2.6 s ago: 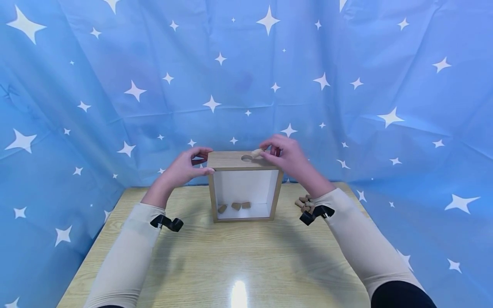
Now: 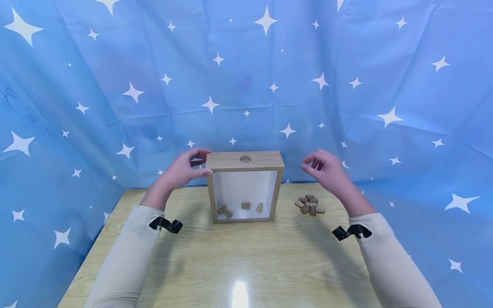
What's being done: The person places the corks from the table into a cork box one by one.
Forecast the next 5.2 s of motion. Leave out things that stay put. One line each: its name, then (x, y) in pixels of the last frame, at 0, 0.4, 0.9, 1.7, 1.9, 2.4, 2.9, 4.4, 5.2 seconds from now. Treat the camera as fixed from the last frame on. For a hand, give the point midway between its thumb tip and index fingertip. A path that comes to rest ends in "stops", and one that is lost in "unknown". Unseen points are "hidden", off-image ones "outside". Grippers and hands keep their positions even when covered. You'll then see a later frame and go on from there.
pale wine cork: (320, 210) (320, 210) (320, 210) (320, 210) (320, 210) (320, 209) (320, 209) (315, 200) (306, 175)
right hand: (308, 165) (321, 178) (328, 191) (330, 205) (329, 207) (328, 209) (327, 210) (322, 197) (315, 179)

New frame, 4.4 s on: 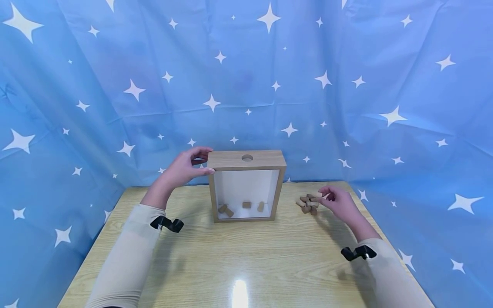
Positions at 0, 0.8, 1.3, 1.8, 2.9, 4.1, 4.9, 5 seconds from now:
pale wine cork: (317, 199) (309, 175) (305, 166) (301, 157) (274, 150) (252, 153) (235, 208) (235, 208)
right hand: (324, 196) (317, 178) (314, 169) (310, 160) (282, 151) (255, 153) (260, 153) (264, 153)

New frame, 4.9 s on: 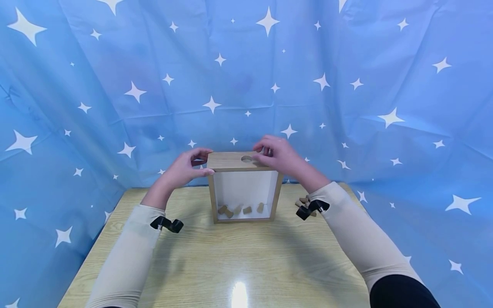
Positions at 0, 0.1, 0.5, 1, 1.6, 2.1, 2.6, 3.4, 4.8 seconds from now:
brown wine cork: (313, 212) (313, 212) (313, 212) (313, 212) (313, 212) (313, 212) (313, 212) (313, 211) (314, 201)
right hand: (259, 154) (263, 154) (284, 152) (304, 159) (317, 180) (320, 192) (320, 202) (319, 211) (318, 202)

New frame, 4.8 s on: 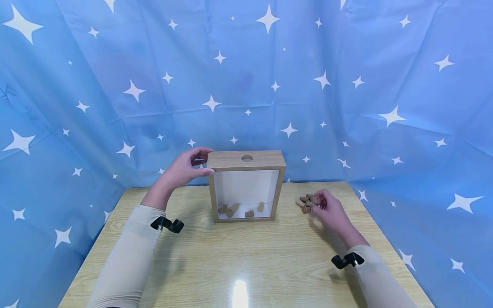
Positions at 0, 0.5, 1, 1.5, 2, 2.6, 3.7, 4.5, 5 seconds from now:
brown wine cork: (315, 200) (310, 190) (309, 179) (306, 168) (298, 159) (279, 154) (251, 154) (227, 205) (227, 205)
right hand: (319, 202) (314, 192) (314, 180) (316, 170) (308, 160) (287, 152) (257, 150) (254, 153) (265, 152)

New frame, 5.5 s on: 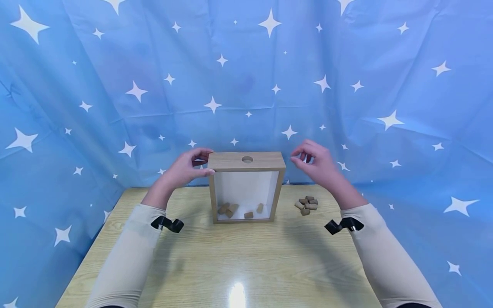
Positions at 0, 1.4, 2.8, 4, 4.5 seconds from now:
brown wine cork: (305, 212) (305, 212) (304, 213) (304, 190) (303, 173)
right hand: (297, 158) (313, 204) (310, 215) (311, 192) (309, 175)

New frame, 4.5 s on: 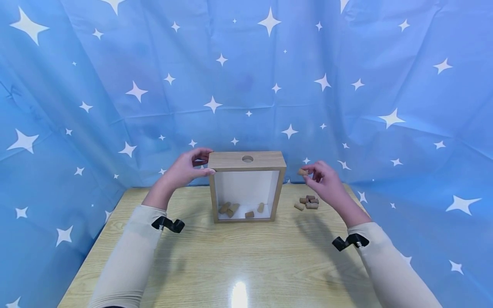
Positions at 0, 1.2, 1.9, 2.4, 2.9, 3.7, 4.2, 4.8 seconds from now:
brown wine cork: (303, 172) (278, 148) (258, 151) (250, 154) (240, 215) stops
right hand: (309, 174) (288, 151) (267, 149) (257, 152) (254, 156) (272, 154) (296, 162) (304, 184)

